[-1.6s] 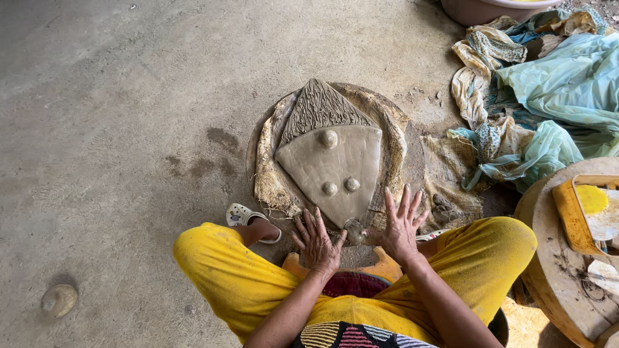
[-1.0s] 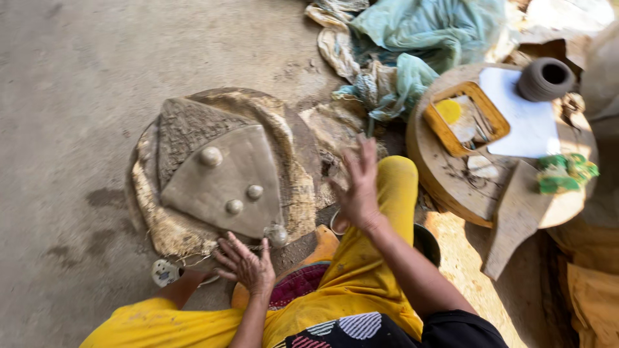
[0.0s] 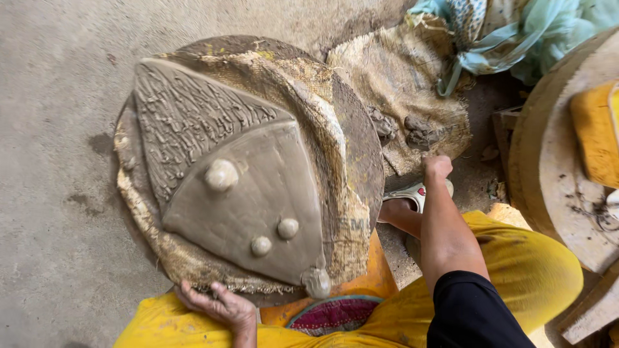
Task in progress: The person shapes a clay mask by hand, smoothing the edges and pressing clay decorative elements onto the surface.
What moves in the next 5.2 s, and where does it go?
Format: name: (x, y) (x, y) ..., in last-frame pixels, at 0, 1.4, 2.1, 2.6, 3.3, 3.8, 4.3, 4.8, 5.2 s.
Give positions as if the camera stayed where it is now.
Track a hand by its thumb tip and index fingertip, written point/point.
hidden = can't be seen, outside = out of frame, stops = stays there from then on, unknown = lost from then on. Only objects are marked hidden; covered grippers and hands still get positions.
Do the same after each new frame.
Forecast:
small lump of wet clay: hidden (478, 152) (328, 249) (264, 252) stops
left hand: (214, 282)/(184, 279) (247, 242)/(219, 235) (327, 256)/(325, 240) (273, 245)/(275, 239) stops
right hand: (424, 161)/(437, 158) (474, 148)/(484, 145) (334, 253)/(329, 239) (338, 242)/(334, 232) (344, 246)/(330, 240) (349, 251)/(330, 242) (345, 255)/(324, 239) (352, 267)/(347, 241) (335, 243)/(360, 208)

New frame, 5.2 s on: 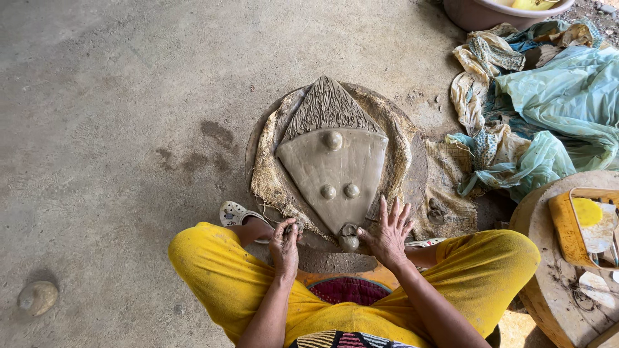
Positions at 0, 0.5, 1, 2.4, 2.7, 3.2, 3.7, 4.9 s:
right hand: (356, 231)/(383, 198) (358, 225)/(380, 193) (366, 238)/(354, 230) (349, 237)/(345, 224) (345, 249)/(341, 232) (354, 248)/(352, 233) (353, 236)/(359, 202) (360, 234)/(385, 208)

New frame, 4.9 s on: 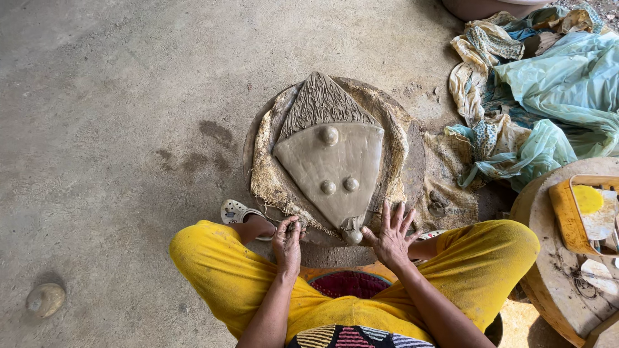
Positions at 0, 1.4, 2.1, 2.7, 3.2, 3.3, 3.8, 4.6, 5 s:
right hand: (361, 230)/(385, 204) (375, 220)/(372, 211) (378, 225)/(374, 211) (371, 232)/(369, 220) (374, 241)/(382, 218) (373, 236)/(383, 220) (372, 224)/(382, 206) (368, 204)/(400, 173) (377, 236)/(382, 208)

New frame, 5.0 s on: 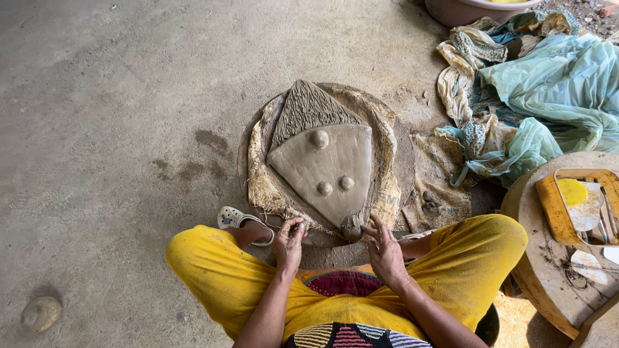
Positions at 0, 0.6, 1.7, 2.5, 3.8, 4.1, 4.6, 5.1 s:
small lump of wet clay: (294, 229) (298, 232) (342, 257) (311, 240) (315, 240) (314, 240) stops
left hand: (302, 225)/(303, 220) (306, 229)/(307, 223) (344, 255)/(346, 249) (322, 237)/(320, 234) (325, 239)/(323, 235) (324, 238)/(322, 234) stops
right hand: (370, 239)/(374, 211) (360, 236)/(372, 210) (349, 264)/(347, 250) (366, 230)/(361, 220) (369, 224)/(381, 201) (356, 247)/(371, 216) (354, 232)/(364, 214) (359, 219)/(385, 173)

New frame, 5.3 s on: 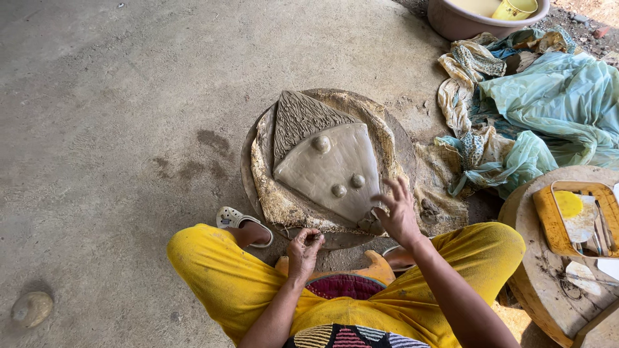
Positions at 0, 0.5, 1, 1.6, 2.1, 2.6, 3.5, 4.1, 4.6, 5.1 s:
small lump of wet clay: (311, 238) (309, 236) (306, 236) (306, 236) (308, 235) (305, 234) stops
left hand: (322, 236)/(321, 233) (320, 233)/(319, 231) (317, 233)/(315, 231) (317, 233)/(316, 230) (319, 232)/(318, 229) (316, 231)/(315, 229) (309, 229)/(308, 227) (308, 230)/(307, 228) (311, 231)/(310, 229) (313, 232)/(313, 230)
right hand: (373, 209)/(369, 197) (390, 226)/(365, 221) (378, 239)/(359, 227) (372, 236)/(372, 237) (356, 226)/(353, 202) (360, 226)/(366, 188) (366, 223)/(376, 186) (369, 207)/(390, 176) (386, 210)/(389, 199) (377, 226)/(377, 208)

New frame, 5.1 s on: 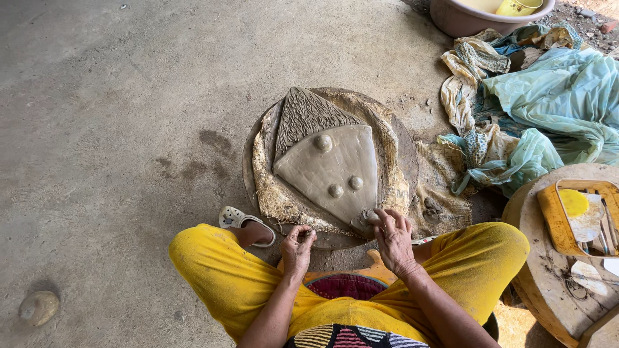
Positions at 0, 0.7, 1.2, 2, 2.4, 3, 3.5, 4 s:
small lump of wet clay: (303, 236) (315, 243) (361, 251) hidden hidden hidden hidden hidden
left hand: (313, 232)/(312, 229) (324, 240)/(323, 238) (376, 260)/(363, 235) (340, 226)/(339, 217) (253, 188)/(248, 192) (261, 201)/(250, 203) stops
right hand: (376, 226)/(376, 208) (388, 239)/(393, 220) (369, 250)/(360, 245) (447, 190)/(451, 184) (424, 200)/(417, 175) (422, 187)/(412, 157) (427, 180)/(413, 151) (424, 177)/(411, 150)

